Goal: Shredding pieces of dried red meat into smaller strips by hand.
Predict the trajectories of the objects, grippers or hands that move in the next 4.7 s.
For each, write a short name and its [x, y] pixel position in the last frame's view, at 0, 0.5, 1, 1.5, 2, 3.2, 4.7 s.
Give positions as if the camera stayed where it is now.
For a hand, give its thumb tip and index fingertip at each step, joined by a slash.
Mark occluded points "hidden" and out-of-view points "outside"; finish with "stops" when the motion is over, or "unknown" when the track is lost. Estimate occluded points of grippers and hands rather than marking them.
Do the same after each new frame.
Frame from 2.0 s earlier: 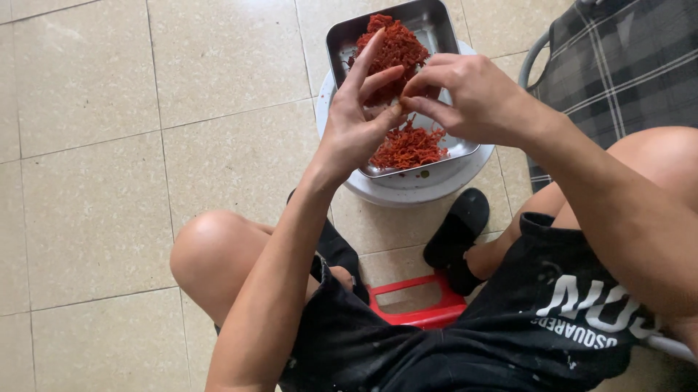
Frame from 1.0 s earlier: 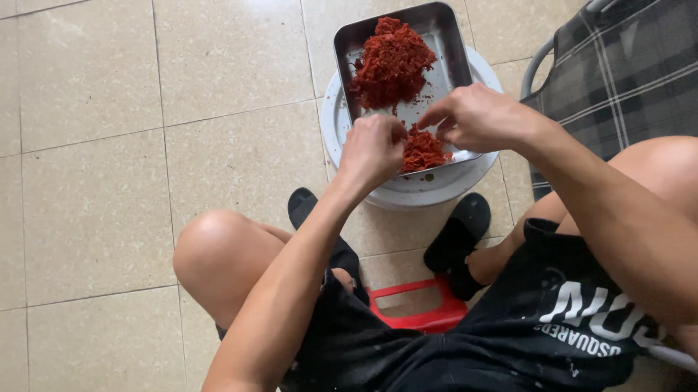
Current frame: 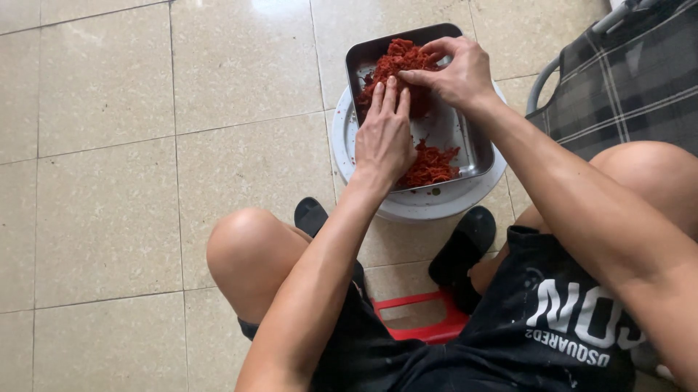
clump of dried red meat: [428, 63] [453, 54] [406, 82] [418, 119] [417, 128] [410, 133] [419, 129]
left hand: [394, 131]/[401, 86] [405, 124]/[404, 81] [370, 75]/[423, 77] [410, 91]/[434, 101] [416, 97]/[440, 109] [414, 102]/[432, 103] [417, 95]/[424, 139]
right hand: [404, 77]/[422, 55] [445, 51]/[450, 36] [427, 68]/[411, 69] [435, 102]/[432, 87] [434, 99]/[435, 100] [454, 89]/[453, 88] [433, 112]/[434, 113]

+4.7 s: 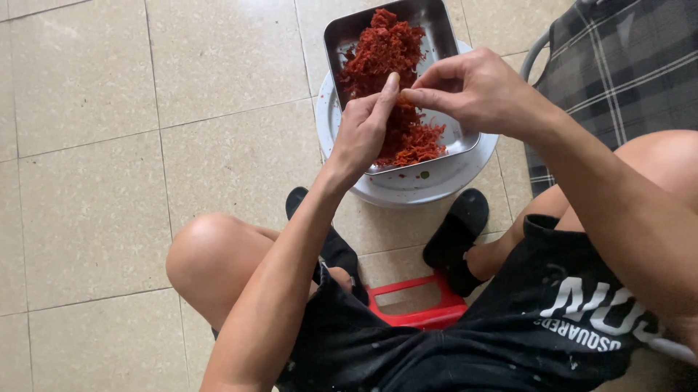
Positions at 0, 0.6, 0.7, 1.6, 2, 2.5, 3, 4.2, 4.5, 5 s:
clump of dried red meat: [397, 120] [394, 117] [395, 116] [395, 124] [395, 122] [388, 121] [395, 120] [391, 114] [387, 112] [384, 110]
left hand: [393, 82]/[404, 130] [383, 78]/[386, 129] [381, 77]/[383, 130] [409, 96]/[418, 99] [410, 96]/[416, 87] [392, 91]/[405, 94] [390, 82]/[406, 110] [381, 72]/[408, 99] [420, 108]/[416, 90] [411, 102]/[412, 95]
right hand: [411, 101]/[413, 101] [423, 78]/[427, 83] [431, 74]/[429, 82] [427, 71]/[424, 76] [422, 84]/[421, 81] [428, 80]/[423, 72] [427, 102]/[426, 99] [427, 98]/[426, 93] [432, 88]/[421, 61] [427, 85]/[417, 64]

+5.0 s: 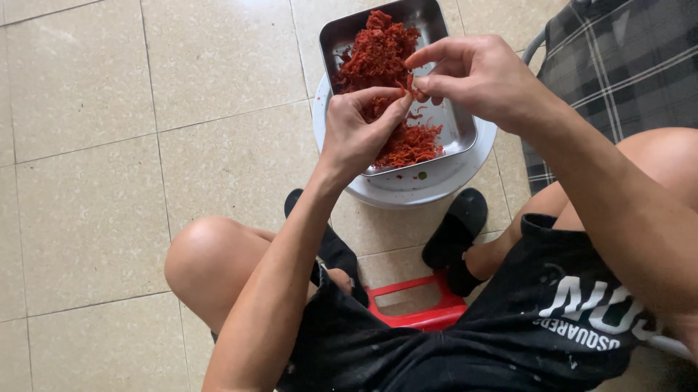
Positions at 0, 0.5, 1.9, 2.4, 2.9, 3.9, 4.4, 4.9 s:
clump of dried red meat: [380, 111] [375, 108] [396, 187] [380, 132] [381, 109] [388, 109] [388, 104] [388, 115]
left hand: [406, 103]/[407, 96] [400, 100]/[399, 95] [412, 164]/[416, 164] [404, 120]/[402, 113] [403, 106]/[396, 99] [427, 117]/[407, 73] [419, 100]/[409, 84] [391, 90]/[399, 72]
right hand: [422, 86]/[412, 65] [413, 88]/[418, 85] [438, 168]/[428, 163] [433, 88]/[434, 85] [428, 86]/[421, 85] [424, 82]/[418, 88] [418, 87]/[419, 92] [431, 68]/[430, 78]

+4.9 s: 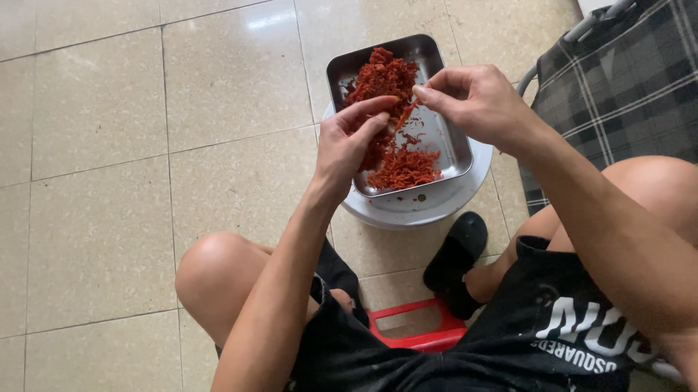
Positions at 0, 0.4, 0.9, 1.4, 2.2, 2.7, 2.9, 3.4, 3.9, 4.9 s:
left hand: [383, 116]/[392, 99] [406, 135]/[410, 125] [394, 125]/[394, 121] [390, 121]/[393, 117] [394, 122]/[395, 119] [385, 123]/[385, 118] [390, 124]/[393, 119] [386, 125]/[387, 118] [384, 116]/[388, 113] [383, 115]/[389, 96]
right hand: [421, 96]/[421, 105] [410, 103]/[411, 107] [402, 120]/[402, 115] [405, 120]/[402, 112] [406, 121]/[403, 114] [417, 111]/[422, 106] [411, 122]/[407, 109] [407, 120]/[405, 115] [410, 121]/[409, 118] [403, 115]/[409, 131]

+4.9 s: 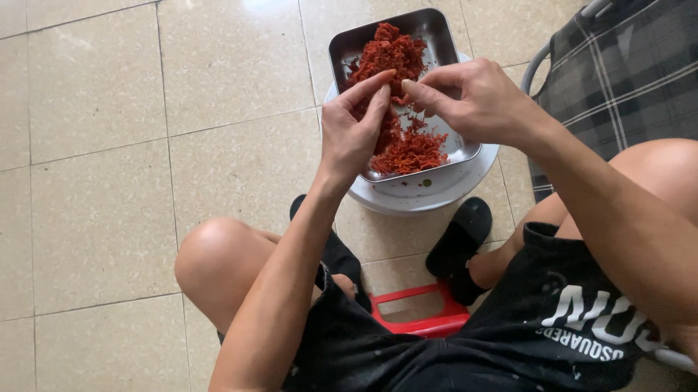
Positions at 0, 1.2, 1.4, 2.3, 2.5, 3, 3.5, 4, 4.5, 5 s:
left hand: [388, 94]/[393, 73] [386, 96]/[390, 105] [398, 111]/[398, 105] [398, 99]/[404, 98] [399, 104]/[406, 105] [383, 99]/[387, 93] [382, 98]/[392, 99] [399, 101]/[406, 104] [397, 108]/[405, 108] [392, 110]/[399, 111]
right hand: [409, 94]/[415, 111] [424, 79]/[427, 78] [419, 85]/[427, 82] [414, 101]/[408, 95] [414, 104]/[409, 96] [416, 101]/[415, 99] [432, 113]/[424, 102] [414, 104]/[407, 98] [412, 106]/[409, 100] [416, 95]/[414, 93]

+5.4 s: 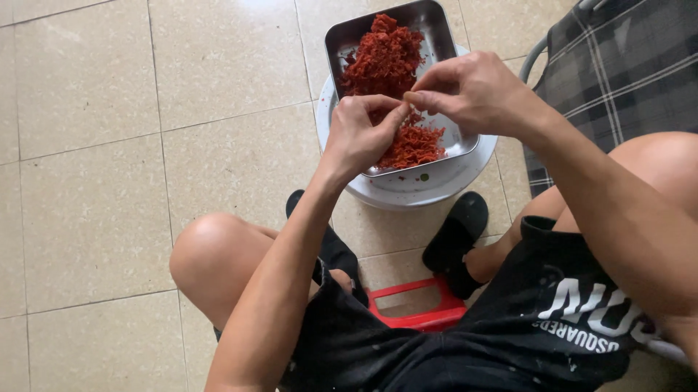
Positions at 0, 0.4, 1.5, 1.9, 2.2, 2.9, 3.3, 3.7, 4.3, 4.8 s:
clump of dried red meat: [381, 120] [382, 123] [387, 110] [386, 109] [371, 107] [374, 109] [392, 111] [375, 103] [391, 109] [392, 105]
left hand: [405, 111]/[406, 109] [414, 122]/[400, 125] [377, 71]/[397, 86] [381, 75]/[393, 88] [359, 73]/[374, 83] [360, 71]/[375, 83] [398, 76]/[411, 88] [362, 71]/[376, 78] [395, 82]/[404, 78] [398, 83]/[401, 83]
right hand: [412, 101]/[416, 100] [423, 98]/[422, 92] [415, 79]/[412, 75] [420, 74]/[415, 54] [436, 72]/[421, 50] [426, 70]/[426, 78] [410, 75]/[417, 85] [427, 63]/[430, 76] [404, 85]/[409, 83] [413, 69]/[416, 86]

